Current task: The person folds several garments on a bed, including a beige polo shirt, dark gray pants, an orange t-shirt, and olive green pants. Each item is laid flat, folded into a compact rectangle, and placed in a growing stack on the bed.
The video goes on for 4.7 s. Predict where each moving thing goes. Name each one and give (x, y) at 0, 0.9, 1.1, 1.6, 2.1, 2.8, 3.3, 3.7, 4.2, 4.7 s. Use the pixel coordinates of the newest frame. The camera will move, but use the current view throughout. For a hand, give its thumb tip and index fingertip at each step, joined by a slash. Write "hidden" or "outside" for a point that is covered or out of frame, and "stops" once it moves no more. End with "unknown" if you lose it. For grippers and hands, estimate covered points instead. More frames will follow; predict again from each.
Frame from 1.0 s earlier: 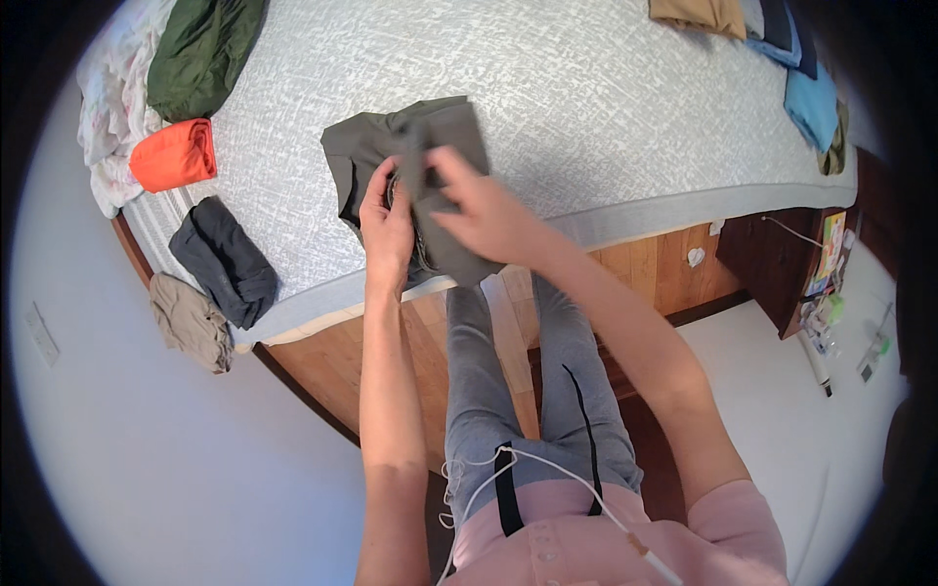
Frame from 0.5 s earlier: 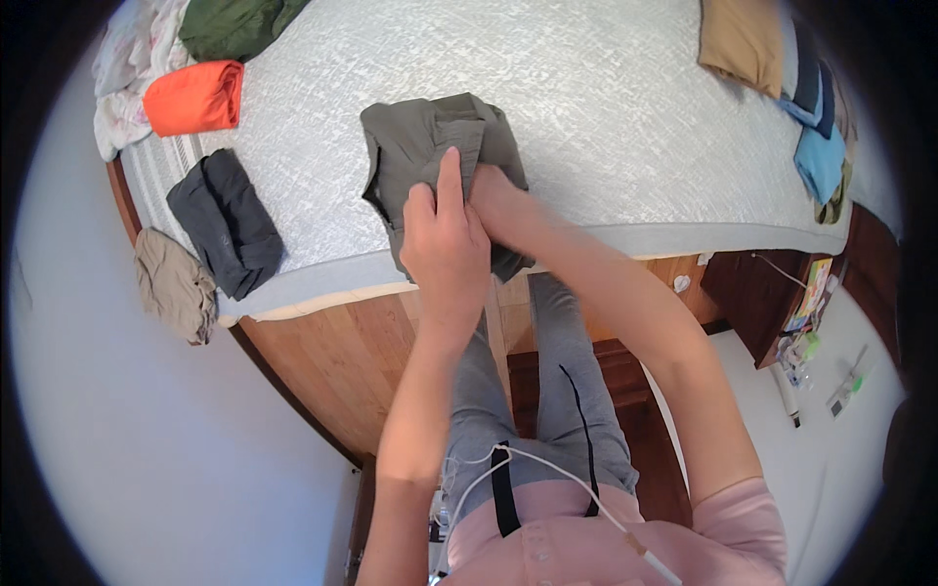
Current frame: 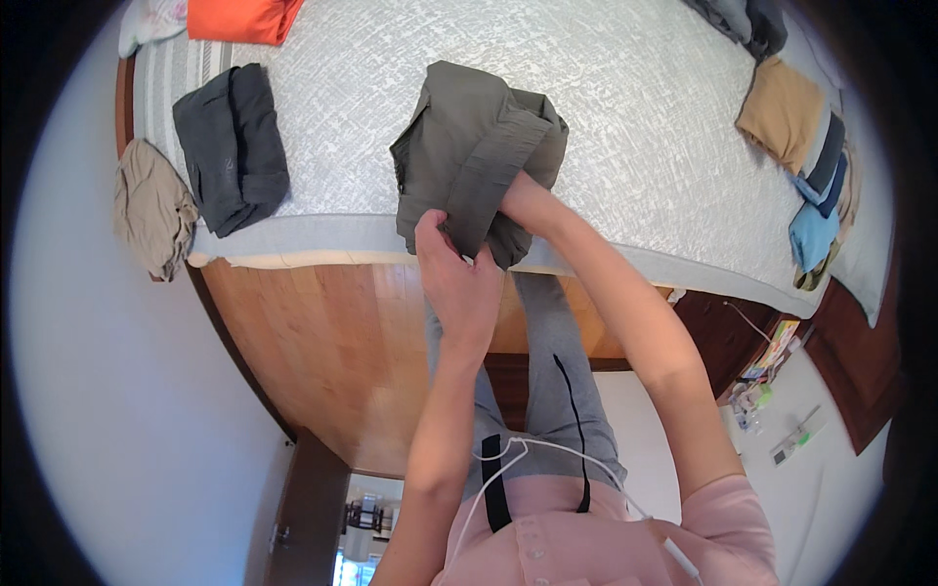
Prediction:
dark olive-gray pants: (478, 161) (483, 157) (482, 159) (494, 161) (277, 170) (197, 144) stops
beige khaki pants: (154, 208) (154, 208) (154, 208) (154, 208) (154, 208) (170, 199) (45, 378) outside hidden hidden
left hand: (479, 250)/(442, 215) (500, 246)/(483, 189) (505, 249)/(502, 188) (529, 261)/(524, 198) (301, 278)/(268, 248) (168, 238)/(178, 243) (82, 404)/(47, 363) unknown
right hand: (462, 178)/(458, 159) (500, 195)/(483, 175) (484, 175)/(470, 146) (538, 191)/(577, 167) (343, 161)/(363, 126) (255, 139)/(284, 94) (102, 448)/(36, 336) unknown

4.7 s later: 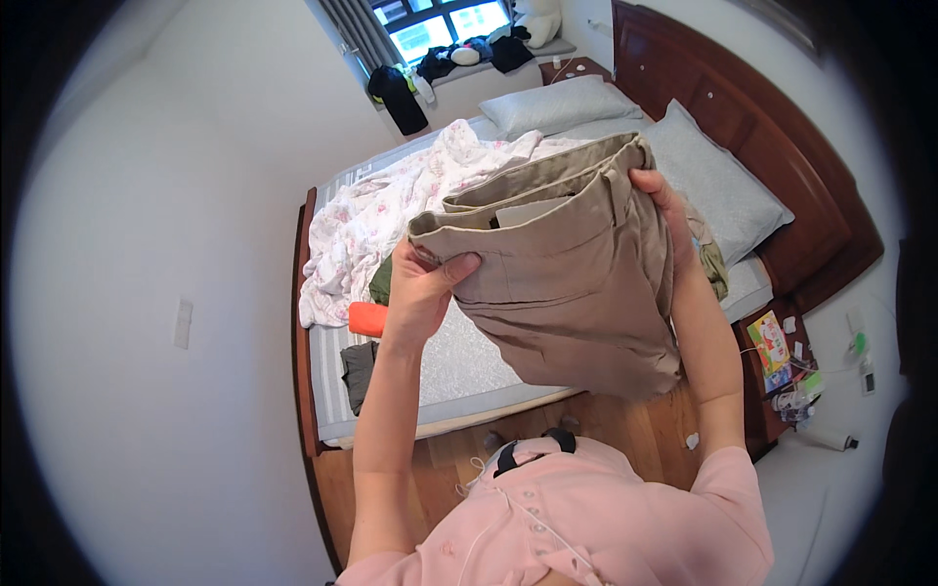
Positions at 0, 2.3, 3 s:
beige khaki pants: (572, 271) (399, 238) (552, 418)
left hand: (468, 263)/(451, 212) (150, 106)/(152, 121) (367, 388)/(372, 395)
right hand: (639, 171)/(593, 156) (627, 305)/(628, 308) (750, 336)/(748, 345)

